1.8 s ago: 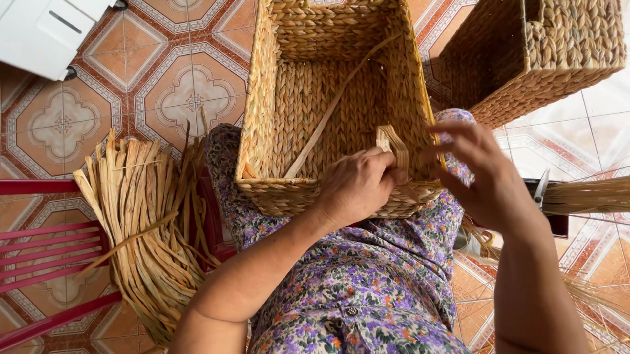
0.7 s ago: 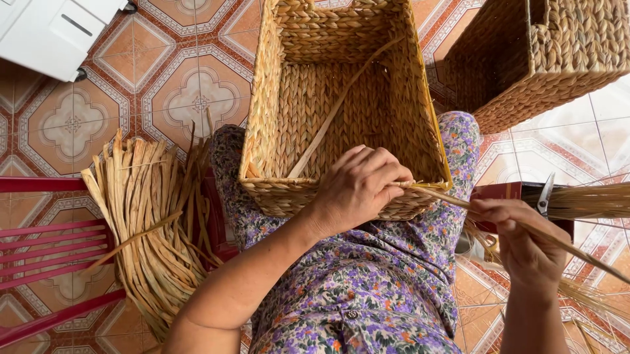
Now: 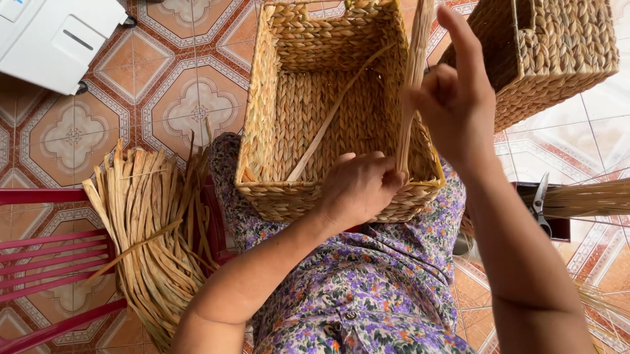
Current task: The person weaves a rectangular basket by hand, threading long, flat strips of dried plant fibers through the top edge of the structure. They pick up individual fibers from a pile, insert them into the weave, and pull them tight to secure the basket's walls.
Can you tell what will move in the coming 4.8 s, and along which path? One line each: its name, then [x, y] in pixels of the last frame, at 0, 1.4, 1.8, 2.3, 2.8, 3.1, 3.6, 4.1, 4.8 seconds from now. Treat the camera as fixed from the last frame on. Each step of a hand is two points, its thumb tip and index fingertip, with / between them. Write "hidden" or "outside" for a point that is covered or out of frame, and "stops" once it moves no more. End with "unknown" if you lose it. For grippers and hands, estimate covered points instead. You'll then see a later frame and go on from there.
flat dried fiber strip: [415, 74] [409, 147] [412, 151] [431, 255] [509, 270] [475, 280] [465, 277] [456, 268] [457, 268]
thin fiber sliver: hidden hidden hidden hidden hidden [398, 186] [416, 164] [412, 178] [387, 115]
left hand: [402, 173]/[391, 182] [406, 189]/[390, 183] [406, 174]/[393, 178] [404, 172]/[393, 178] [408, 189]/[401, 181] [405, 188]/[403, 179] [400, 165]/[404, 166] [426, 167]/[422, 165] [388, 91]/[399, 102]
right hand: [412, 98]/[424, 61] [416, 150]/[411, 146] [416, 203]/[414, 193] [446, 240]/[436, 217] [481, 254]/[468, 242] [443, 258]/[442, 247] [424, 257]/[422, 244] stops

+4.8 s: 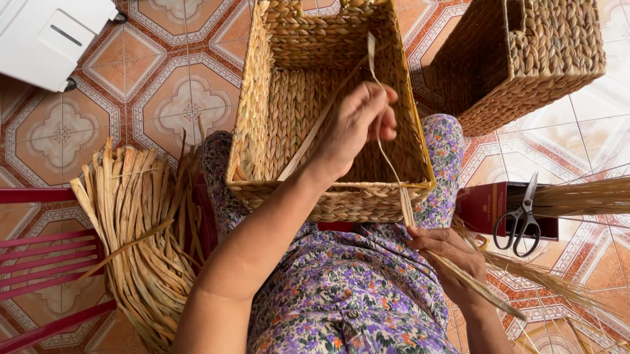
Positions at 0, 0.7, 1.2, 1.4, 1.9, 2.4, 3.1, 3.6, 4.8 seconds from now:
flat dried fiber strip: [449, 265] [451, 261] [452, 266] [473, 280] [453, 102] [434, 111] [411, 140] stops
thin fiber sliver: [377, 113] [421, 143] [391, 77] [418, 88] [365, 122] [318, 153] stops
left hand: [377, 90]/[389, 100] [411, 166]/[409, 167] [360, 115]/[360, 104] [369, 139]/[346, 112] [414, 185]/[398, 182] [403, 174]/[394, 172] [402, 191]/[388, 168] [405, 190]/[390, 177] [407, 182]/[392, 177]
right hand: [418, 251]/[413, 240] [422, 248]/[415, 240] [421, 252]/[415, 242] [439, 262]/[433, 251] [444, 119]/[460, 89] [436, 93]/[432, 83] [416, 134]/[403, 124] [419, 134]/[406, 119] [416, 140]/[405, 136]

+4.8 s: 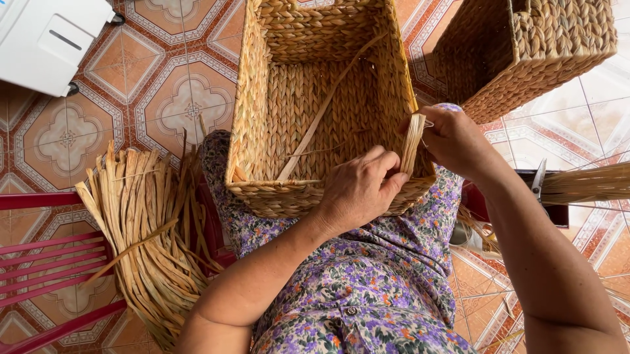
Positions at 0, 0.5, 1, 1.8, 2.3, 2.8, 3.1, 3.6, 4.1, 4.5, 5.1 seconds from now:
flat dried fiber strip: [414, 136] [416, 139] [414, 145] [405, 144] [405, 153] [434, 237] [510, 218] [502, 254] [442, 99] [448, 132] [433, 150]
left hand: [405, 178]/[390, 174] [405, 188]/[392, 174] [412, 188]/[397, 165] [405, 176]/[391, 173] [405, 176]/[392, 174] [406, 175]/[393, 177] [406, 184]/[402, 178] [398, 179]/[409, 174] [413, 166]/[404, 172] [423, 178]/[412, 174] [417, 191]/[405, 178]
right hand: [415, 134]/[404, 131] [426, 150]/[409, 121] [412, 167]/[403, 133] [424, 167]/[422, 142] [410, 190]/[417, 186] [421, 221]/[419, 208] [499, 219]/[482, 215] [475, 231]/[464, 220] [439, 85]/[427, 74] [454, 125]/[441, 117] [431, 143]/[417, 137]

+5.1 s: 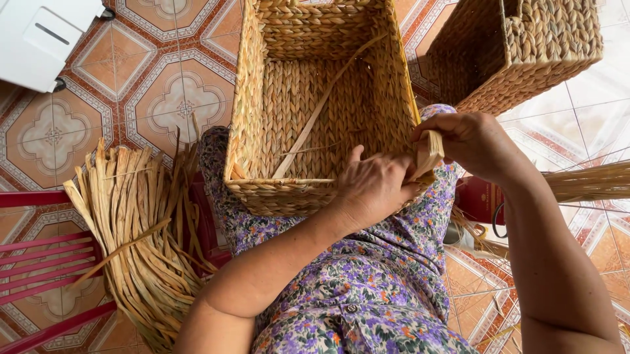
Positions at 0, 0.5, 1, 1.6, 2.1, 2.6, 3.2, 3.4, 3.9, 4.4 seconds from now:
flat dried fiber strip: [431, 149] [427, 148] [425, 156] [430, 156] [430, 162] [433, 170] [437, 167] [431, 162] [421, 156] [417, 153]
left hand: [415, 190]/[404, 176] [406, 191]/[396, 179] [410, 191]/[401, 165] [422, 188]/[407, 170] [416, 190]/[403, 164] [418, 194]/[405, 162] [420, 191]/[405, 163] [415, 187]/[403, 164] [411, 177]/[403, 170] [406, 171]/[398, 174]
right hand: [429, 142]/[416, 136] [424, 138]/[412, 135] [421, 148]/[406, 140] [428, 168]/[408, 148] [424, 173]/[410, 147] [416, 177]/[398, 152] [419, 179]/[404, 154] [421, 181]/[403, 152] [433, 174]/[425, 144] [416, 187]/[423, 183]

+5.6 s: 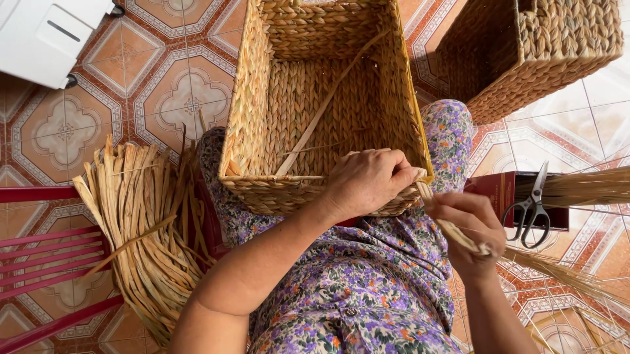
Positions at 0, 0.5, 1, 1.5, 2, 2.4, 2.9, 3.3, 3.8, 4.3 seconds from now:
flat dried fiber strip: [451, 229] [469, 159] [451, 133] [445, 150] [431, 152] [426, 157] [425, 159] [424, 166] [420, 162] [421, 161]
left hand: [417, 170]/[399, 178] [414, 180]/[418, 175] [422, 176]/[410, 169] [414, 189]/[402, 171] [422, 191]/[403, 166] [424, 194]/[411, 162] [424, 175]/[408, 172] [420, 174]/[406, 174] [420, 171]/[401, 172] [417, 171]/[403, 167]
right hand: [426, 213]/[431, 203] [485, 149]/[475, 155] [456, 122]/[453, 106] [452, 134]/[443, 129] [434, 131]/[422, 127] [423, 147]/[412, 141] [441, 185]/[443, 180] [416, 189]/[428, 185] [420, 191]/[426, 195] [416, 183]/[427, 186]

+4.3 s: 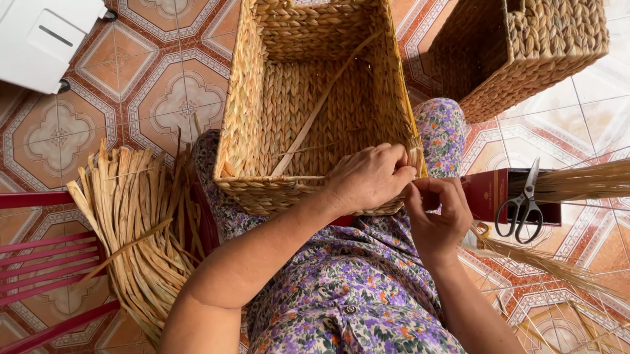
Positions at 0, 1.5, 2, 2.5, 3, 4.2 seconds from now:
rectangular woven basket: [318, 101] [319, 103] [301, 115] [327, 158] [356, 112] [299, 133]
flat dried fiber strip: [415, 162] [439, 142] [395, 116] [248, 154] [228, 6] [219, 118]
left hand: [412, 172]/[398, 169] [416, 189]/[409, 183] [407, 173]/[386, 167] [242, 244]/[228, 246] [228, 93]/[232, 97] [226, 152]/[221, 148]
right hand: [412, 184]/[422, 187] [458, 103]/[446, 112] [418, 61]/[417, 49] [452, 26]/[427, 37] [506, 124]/[524, 101] [226, 98]/[213, 86]

